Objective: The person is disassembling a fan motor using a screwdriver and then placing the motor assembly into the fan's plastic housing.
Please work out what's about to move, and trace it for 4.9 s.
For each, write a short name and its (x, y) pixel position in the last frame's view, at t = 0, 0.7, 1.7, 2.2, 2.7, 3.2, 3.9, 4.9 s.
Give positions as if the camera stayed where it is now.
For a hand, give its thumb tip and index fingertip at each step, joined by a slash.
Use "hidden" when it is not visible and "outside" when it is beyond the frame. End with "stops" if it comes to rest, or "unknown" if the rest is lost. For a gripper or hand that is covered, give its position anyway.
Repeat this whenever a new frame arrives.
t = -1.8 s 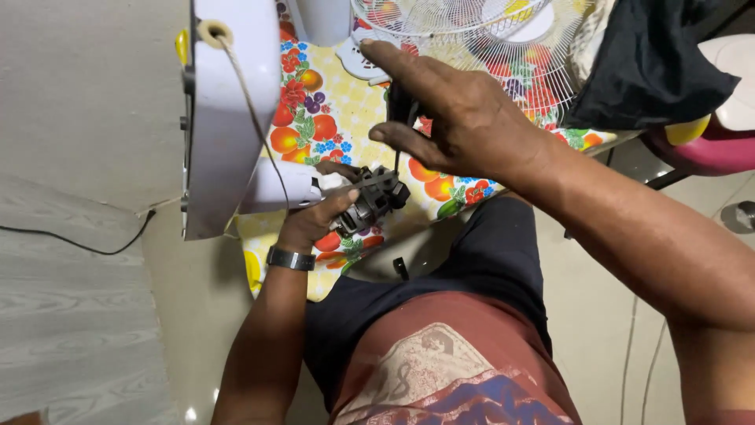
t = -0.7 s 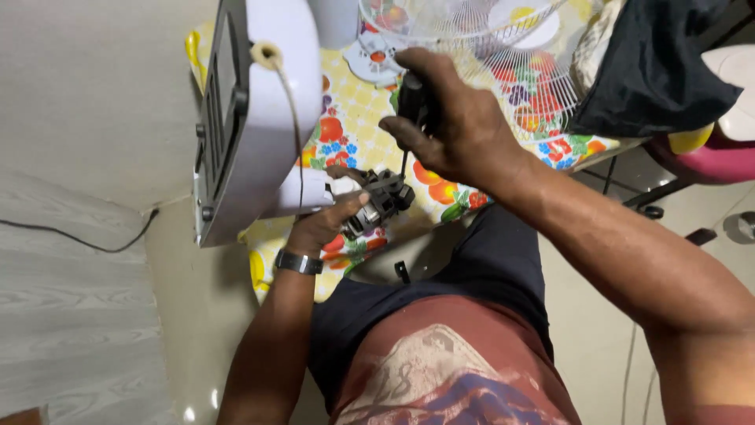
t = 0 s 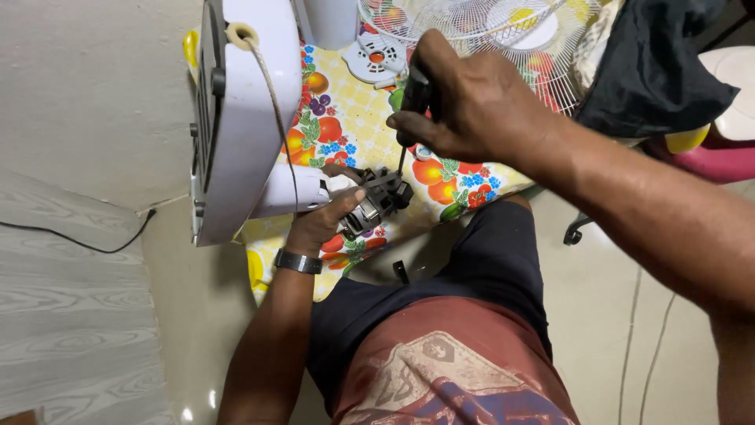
white fan body with exposed motor: (283, 189) (292, 196) (273, 195) (234, 227) (231, 221) (249, 205) (262, 204) (293, 159)
black-handled screwdriver: (410, 116) (408, 128) (417, 129) (494, 151) (467, 138) (471, 144) stops
left hand: (339, 200)/(355, 187) (337, 184)/(336, 181) (342, 203)/(356, 193) (336, 217)/(335, 199) (304, 200)/(319, 195) (269, 169)/(284, 156) (270, 181)/(325, 132) (296, 153)/(288, 132)
right hand: (398, 124)/(423, 74) (393, 114)/(402, 81) (423, 103)/(428, 65) (499, 160)/(523, 149) (478, 156)/(488, 144) (410, 220)/(410, 157) (385, 204)/(423, 118) (272, 135)/outside

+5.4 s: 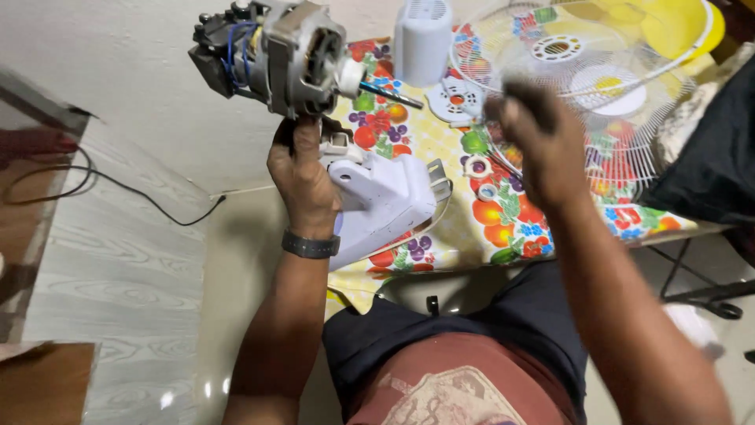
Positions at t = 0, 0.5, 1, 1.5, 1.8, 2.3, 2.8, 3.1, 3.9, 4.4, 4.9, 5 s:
white fan body with exposed motor: (342, 163) (349, 166) (354, 173) (376, 181) (410, 187) (441, 185) (436, 178) (433, 178) (416, 203) (420, 212) (403, 217) (395, 218)
left hand: (305, 118)/(320, 115) (321, 115)/(327, 124) (292, 120)/(313, 118) (316, 135)/(334, 135) (355, 147)/(381, 139) (410, 177)/(421, 136) (473, 190)/(446, 135) (475, 184)/(449, 142) (414, 189)/(403, 168) (477, 242)/(441, 155) (466, 231)/(462, 187) (471, 232)/(443, 178)
right hand: (500, 110)/(504, 84) (426, 218)/(437, 185) (448, 228)/(448, 180) (468, 226)/(447, 185) (494, 198)/(439, 178) (519, 203)/(464, 183) (526, 209)/(489, 195) (527, 210)/(491, 195) (506, 227)/(469, 208) (526, 231)/(490, 205) (514, 265)/(501, 226) (518, 264)/(502, 224)

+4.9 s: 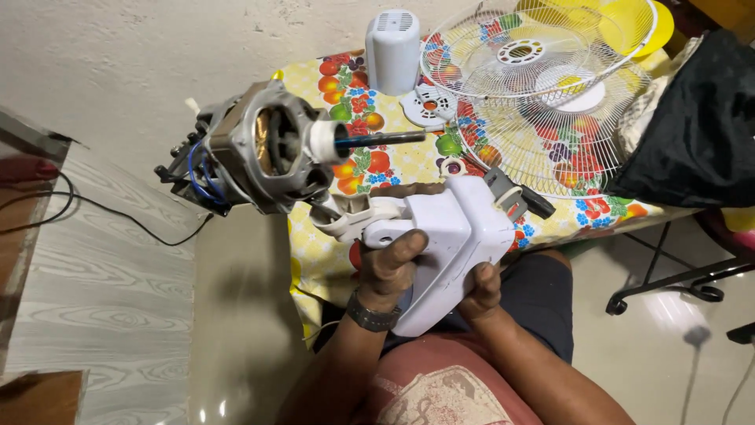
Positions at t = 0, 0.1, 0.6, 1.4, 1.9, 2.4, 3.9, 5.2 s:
white fan body with exposed motor: (375, 221) (368, 223) (358, 229) (372, 222) (405, 221) (459, 209) (447, 211) (489, 205)
left hand: (431, 229)/(424, 188) (439, 231)/(409, 181) (406, 257)/(399, 202) (428, 239)/(412, 201) (467, 238)/(435, 196) (286, 209)/(313, 97) (332, 156)/(338, 85) (434, 206)/(392, 71)
right hand: (487, 261)/(474, 224) (489, 259)/(474, 222) (476, 250)/(453, 218) (473, 257)/(436, 228) (504, 251)/(460, 221) (548, 239)/(503, 192) (537, 228)/(489, 185) (545, 230)/(496, 188)

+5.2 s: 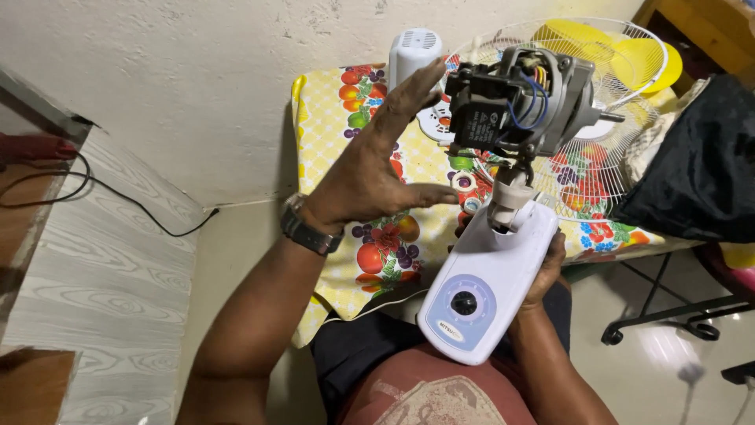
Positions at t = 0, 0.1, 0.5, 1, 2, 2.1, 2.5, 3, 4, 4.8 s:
white fan body with exposed motor: (507, 210) (507, 210) (495, 218) (479, 228) (459, 206) (454, 200) (432, 208) (420, 239) (417, 248) (423, 248)
left hand: (458, 204)/(436, 74) (455, 206)/(439, 68) (435, 214)/(423, 91) (371, 200)/(380, 99) (500, 235)/(475, 193) (491, 219)/(465, 189) (473, 219)/(454, 192) (448, 267)/(435, 244) (450, 272)/(440, 248) (454, 275)/(443, 250)
right hand: (556, 241)/(510, 199) (559, 241)/(511, 197) (572, 240)/(519, 188) (572, 246)/(532, 198) (543, 249)/(502, 213) (530, 253)/(490, 219) (521, 242)/(491, 225) (496, 213)/(498, 201) (511, 225)/(516, 220) (530, 212)/(510, 249)

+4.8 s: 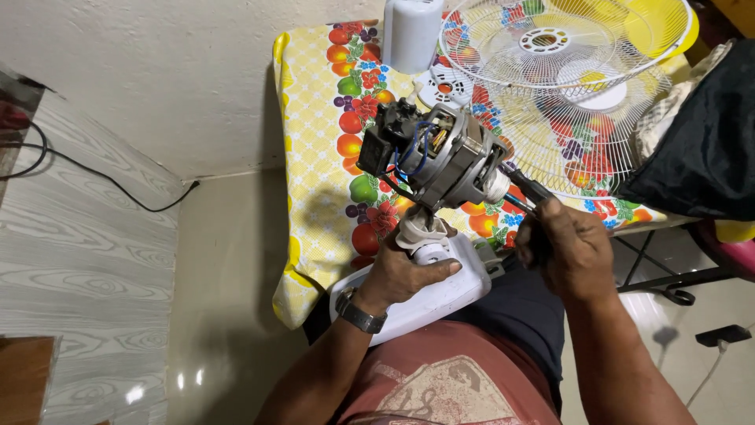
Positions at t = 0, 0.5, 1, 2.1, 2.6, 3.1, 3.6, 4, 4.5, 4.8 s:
white fan body with exposed motor: (425, 236) (420, 231) (420, 234) (426, 259) (442, 266) (458, 266) (431, 245) (426, 239) (420, 235) (420, 234)
left hand: (457, 264)/(445, 237) (453, 260)/(441, 232) (457, 261)/(446, 237) (448, 293)/(444, 267) (465, 301)/(464, 266) (476, 304)/(466, 267) (460, 275)/(449, 249) (461, 269)/(452, 240) (457, 266)/(448, 238) (457, 265)/(448, 235)
right hand: (547, 200)/(521, 239) (561, 208)/(532, 225) (531, 206)/(520, 228) (562, 241)/(524, 180) (541, 212)/(500, 134) (526, 139)/(529, 145) (560, 234)/(560, 221) (550, 222)/(532, 240) (552, 222)/(518, 249) (520, 231)/(544, 210)

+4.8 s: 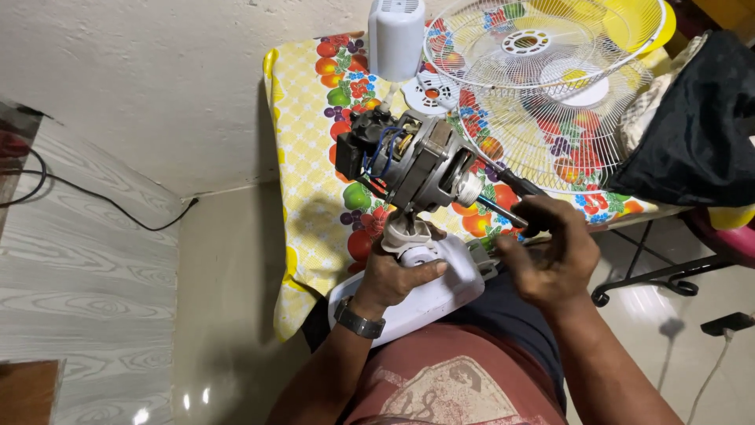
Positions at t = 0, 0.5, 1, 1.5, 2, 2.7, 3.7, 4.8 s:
left hand: (448, 265)/(437, 236) (448, 266)/(435, 237) (444, 265)/(432, 236) (451, 271)/(436, 241) (451, 272)/(445, 251) (444, 259)/(430, 234) (445, 259)/(429, 234) (441, 254)/(422, 222)
right hand: (504, 227)/(527, 205) (529, 222)/(524, 203) (535, 207)/(501, 241) (467, 217)/(475, 129) (451, 194)/(456, 121) (504, 229)/(507, 191) (508, 202)/(499, 220) (505, 230)/(535, 212)

